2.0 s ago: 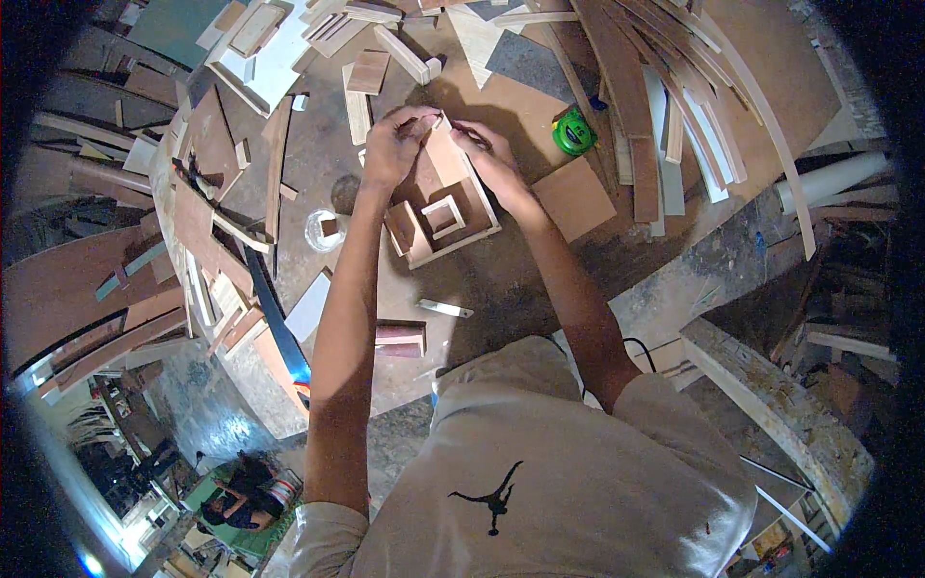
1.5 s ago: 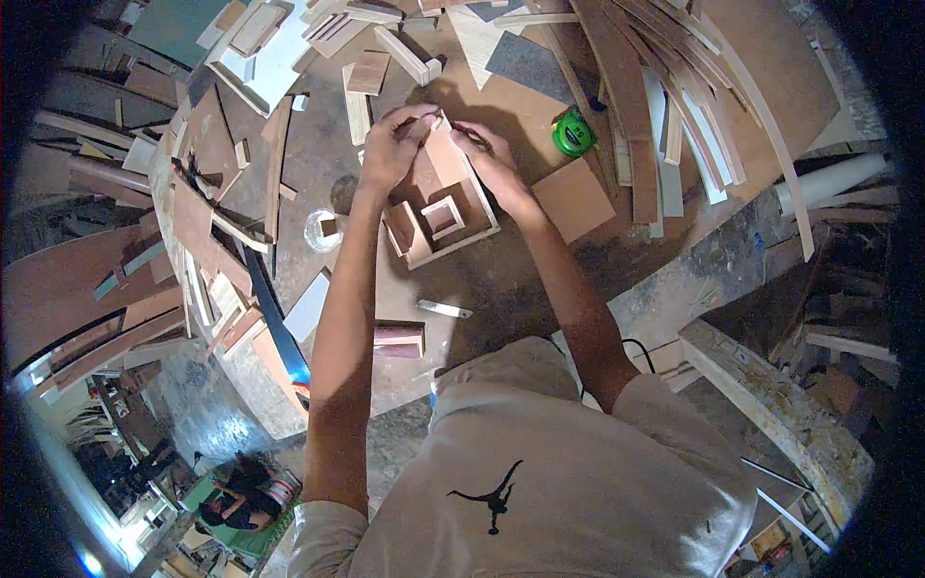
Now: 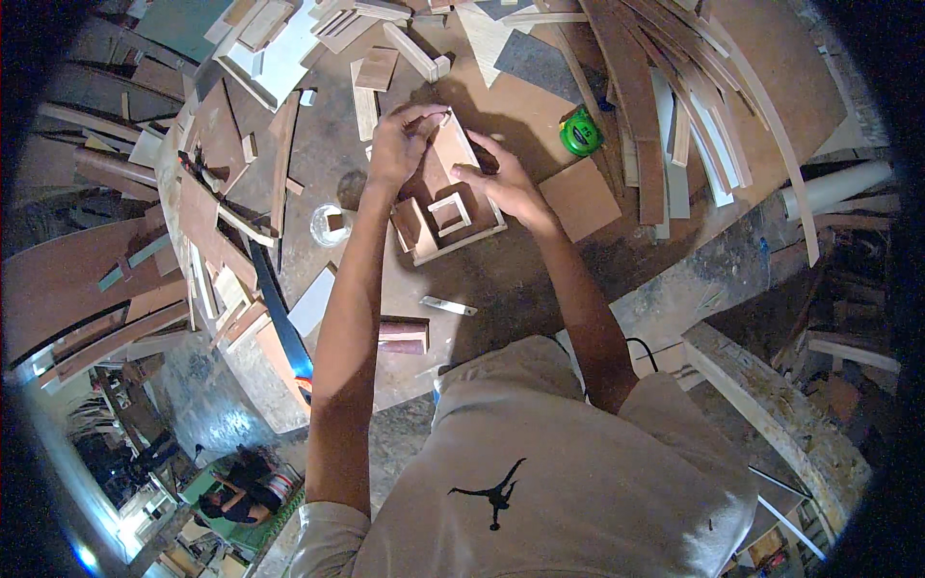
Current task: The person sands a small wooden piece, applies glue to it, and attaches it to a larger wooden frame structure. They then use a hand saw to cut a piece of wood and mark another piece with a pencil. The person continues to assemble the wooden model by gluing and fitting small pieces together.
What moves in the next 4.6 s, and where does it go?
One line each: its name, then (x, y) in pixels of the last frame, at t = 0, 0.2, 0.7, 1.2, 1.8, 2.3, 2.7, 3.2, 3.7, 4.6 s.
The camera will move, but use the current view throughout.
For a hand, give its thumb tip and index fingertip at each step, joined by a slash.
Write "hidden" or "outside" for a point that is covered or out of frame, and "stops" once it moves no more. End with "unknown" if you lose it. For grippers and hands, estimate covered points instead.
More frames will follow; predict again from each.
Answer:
left hand: (440, 118)/(442, 108) (439, 118)/(441, 108) (441, 118)/(441, 108) (425, 132)/(419, 120) (433, 143)/(427, 134) (437, 148)/(436, 144) (439, 150)/(434, 140) (443, 148)/(438, 141) (450, 148)/(442, 142) (381, 289)/(380, 255)
right hand: (452, 171)/(466, 135) (452, 172)/(469, 133) (454, 171)/(466, 135) (455, 170)/(468, 134) (453, 171)/(461, 114) (453, 172)/(452, 112) (451, 122)/(449, 103) (447, 112)/(448, 109) (450, 113)/(451, 108) (474, 111)/(476, 102)

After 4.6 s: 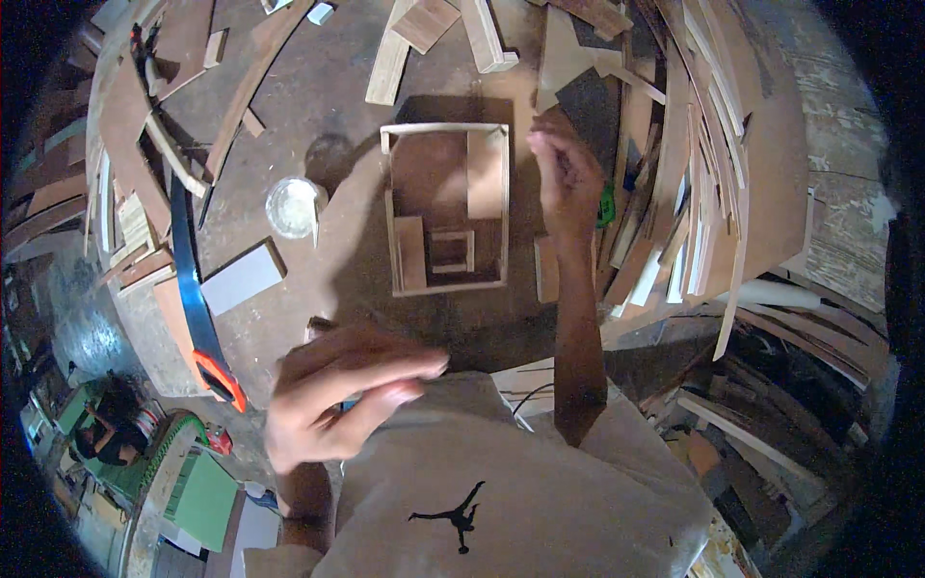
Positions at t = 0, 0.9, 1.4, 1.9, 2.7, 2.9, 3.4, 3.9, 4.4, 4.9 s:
left hand: (419, 390)/(434, 357) (274, 333)/(283, 315) (270, 350)/(278, 327) (461, 252)/(467, 228) (476, 162)/(469, 153) (476, 166)/(467, 157) (476, 165)/(465, 156) (478, 164)/(469, 159) (466, 154)/(461, 140) (352, 304)/(355, 272)
right hand: (531, 142)/(536, 132) (501, 155)/(506, 135) (502, 154)/(511, 130) (501, 145)/(505, 128) (504, 133)/(508, 125) (504, 133)/(510, 125) (502, 134)/(508, 128) (500, 135)/(507, 128) (513, 127)/(516, 120) (543, 256)/(542, 241)

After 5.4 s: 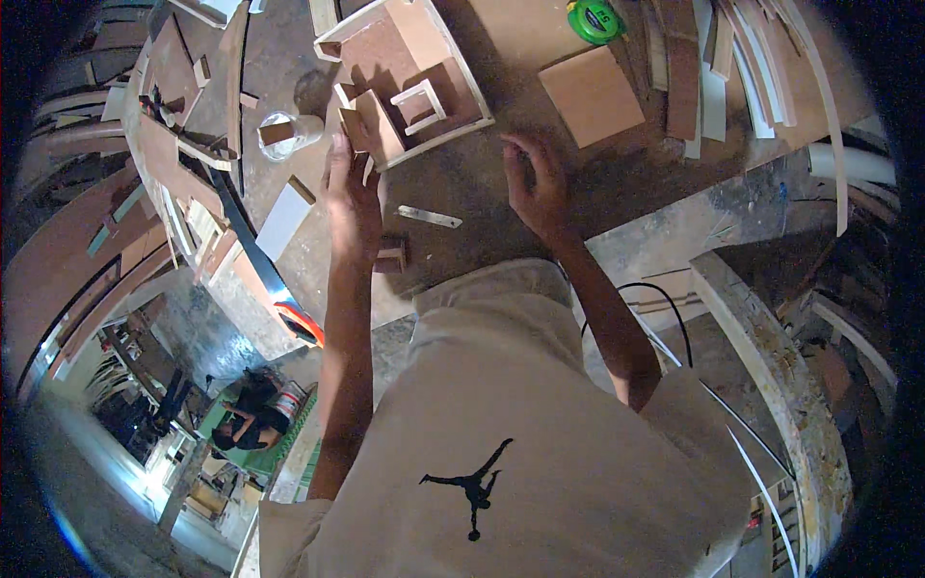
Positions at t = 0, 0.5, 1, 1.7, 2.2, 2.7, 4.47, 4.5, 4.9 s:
small plywood panel with tab: (356, 133) (354, 134) (348, 134) (332, 181) (297, 272) (326, 320) (249, 380) stops
left hand: (335, 143)/(355, 126) (337, 147)/(355, 131) (357, 142)/(338, 140) (331, 198)/(339, 186) (311, 274)/(312, 250) (336, 317)/(331, 289) (267, 361)/(258, 329) stops
right hand: (511, 153)/(509, 139) (508, 156)/(506, 142) (510, 153)/(507, 141) (506, 125)/(508, 119) (285, 134)/(253, 121) (348, 102)/(360, 86) (248, 378)/(247, 369) (250, 382)/(248, 372) (258, 390)/(247, 377)

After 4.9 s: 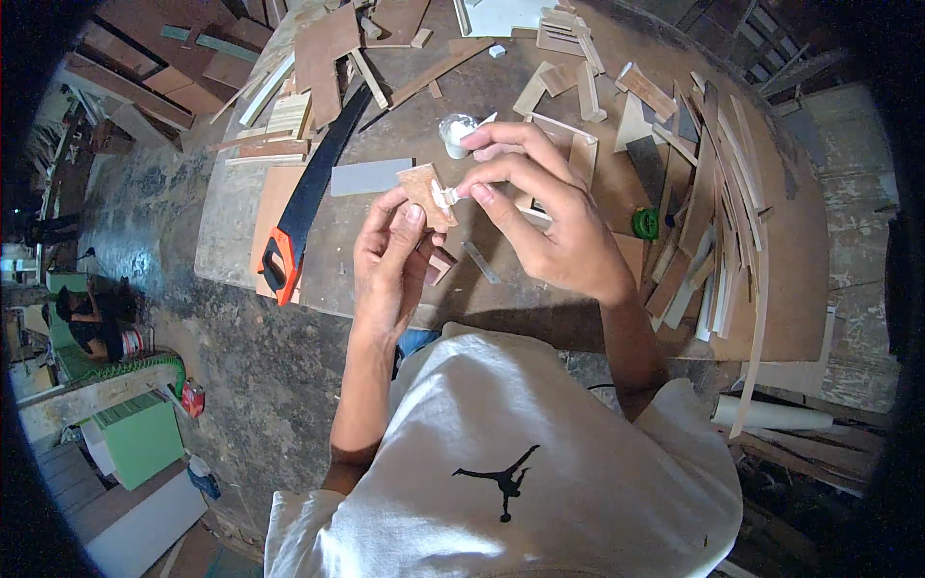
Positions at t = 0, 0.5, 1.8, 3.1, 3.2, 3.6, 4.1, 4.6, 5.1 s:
small plywood panel with tab: (428, 197) (438, 198) (458, 203) (428, 209) (428, 208) (431, 208) (421, 212) (491, 184) (500, 174)
left hand: (411, 209)/(416, 190) (420, 211)/(429, 189) (437, 217)/(454, 192) (416, 225)/(412, 207) (415, 226)/(412, 208) (417, 222)/(415, 207) (409, 226)/(408, 212) (484, 199)/(478, 181) (501, 195)/(493, 158)
right hand: (483, 199)/(476, 186) (486, 215)/(473, 191) (517, 212)/(493, 194) (535, 202)/(527, 181) (535, 203)/(525, 182) (538, 196)/(529, 182) (541, 183)/(530, 172) (589, 201)/(586, 184) (564, 275)/(563, 259)

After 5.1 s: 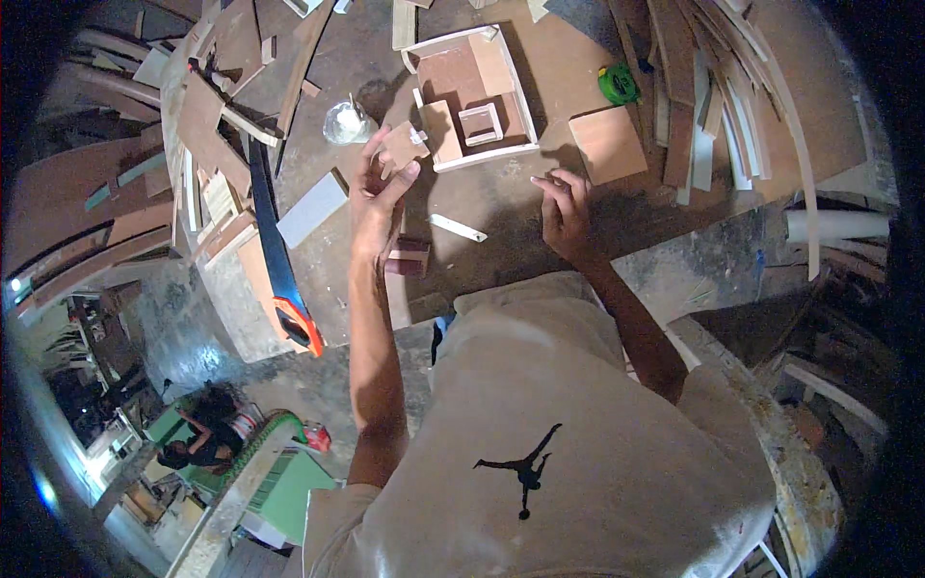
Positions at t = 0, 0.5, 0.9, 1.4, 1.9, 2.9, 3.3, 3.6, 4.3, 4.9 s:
small plywood panel with tab: (405, 144) (403, 136) (414, 136) (422, 132) stops
left hand: (417, 168)/(390, 130) (418, 159)/(381, 115) (422, 159)/(399, 115) (428, 157)/(412, 110) stops
right hand: (550, 195)/(538, 179) (540, 199)/(532, 180) (540, 198)/(533, 179) (536, 202)/(530, 181) stops

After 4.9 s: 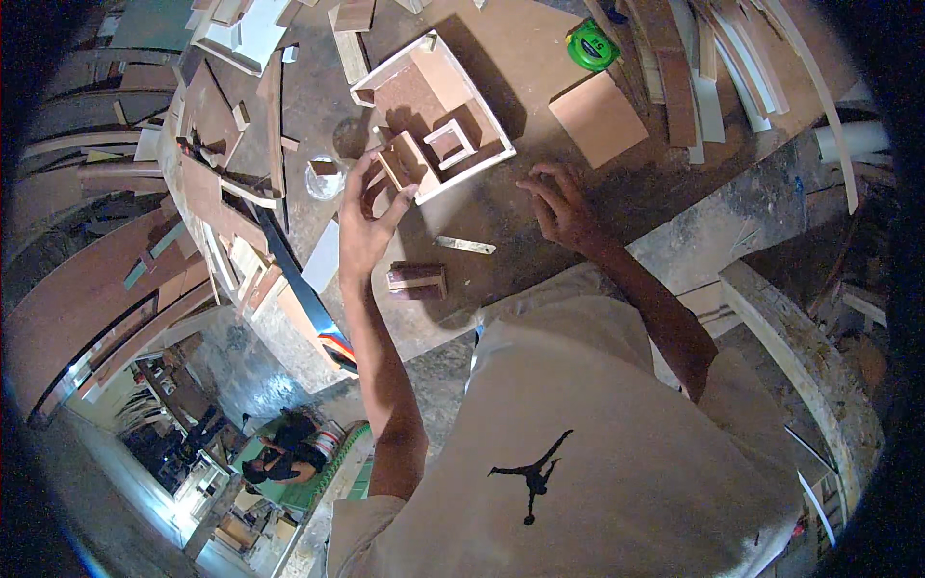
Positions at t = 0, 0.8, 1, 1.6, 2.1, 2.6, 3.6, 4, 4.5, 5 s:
left hand: (412, 193)/(381, 150) (415, 192)/(382, 146) (415, 192)/(383, 145) (414, 193)/(383, 148) (415, 192)/(383, 149) (418, 193)/(373, 139) (417, 298)/(423, 266) (410, 307)/(409, 282) (373, 327)/(389, 326) (366, 319)/(367, 296)
right hand: (537, 200)/(524, 183) (535, 200)/(524, 183) (535, 200)/(525, 184) (535, 203)/(523, 186) (536, 202)/(524, 184) (538, 201)/(525, 184) (451, 308)/(436, 292) (444, 326)/(413, 311) (437, 338)/(430, 330) (413, 321)/(413, 318)

